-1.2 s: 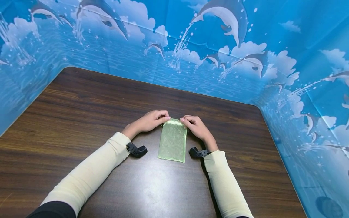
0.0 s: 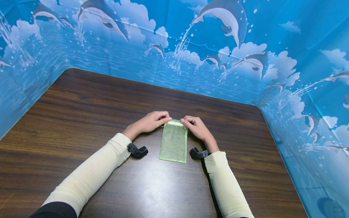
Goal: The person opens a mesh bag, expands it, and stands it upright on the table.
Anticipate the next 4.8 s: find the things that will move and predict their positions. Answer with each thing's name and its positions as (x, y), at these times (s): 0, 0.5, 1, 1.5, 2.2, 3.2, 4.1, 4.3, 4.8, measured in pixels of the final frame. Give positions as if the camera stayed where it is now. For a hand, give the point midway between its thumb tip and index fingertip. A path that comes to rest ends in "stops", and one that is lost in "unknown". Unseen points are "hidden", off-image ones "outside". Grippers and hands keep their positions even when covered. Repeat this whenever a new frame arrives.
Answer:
green mesh drawstring bag: (174, 141) (174, 141) (175, 141) (176, 135) (176, 141) (174, 143) (176, 143) (173, 139) (178, 124)
left hand: (166, 121) (165, 121) (165, 120) (164, 117) (168, 122) (164, 125) (166, 125) (167, 121) (165, 113)
right hand: (180, 125) (180, 125) (181, 124) (181, 113) (177, 123) (178, 126) (181, 126) (181, 124) (189, 113)

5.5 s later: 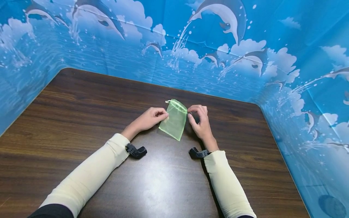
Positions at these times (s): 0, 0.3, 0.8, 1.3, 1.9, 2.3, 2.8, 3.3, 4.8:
green mesh drawstring bag: (174, 120) (174, 120) (174, 121) (174, 119) (173, 118) (175, 115) (174, 115) (178, 114) (164, 99)
left hand: (164, 118) (163, 117) (166, 122) (164, 123) (165, 120) (165, 119) (162, 122) (167, 114) (163, 109)
right hand: (184, 112) (171, 124) (170, 128) (171, 126) (167, 125) (171, 119) (168, 124) (173, 122) (174, 112)

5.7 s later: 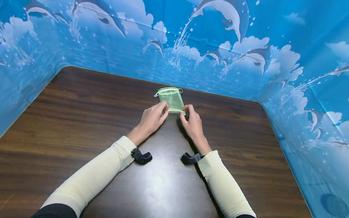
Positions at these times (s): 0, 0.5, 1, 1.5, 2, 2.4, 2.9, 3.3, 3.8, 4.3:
right hand: (178, 111) (176, 118) (172, 113) (175, 116) (175, 115) (178, 114) (176, 112) (178, 117) stops

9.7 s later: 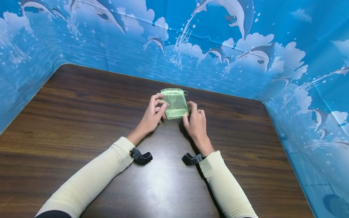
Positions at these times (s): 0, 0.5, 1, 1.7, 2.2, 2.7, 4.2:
left hand: (161, 99) (158, 98) (164, 107) (156, 102) (161, 104) (162, 102) (168, 103)

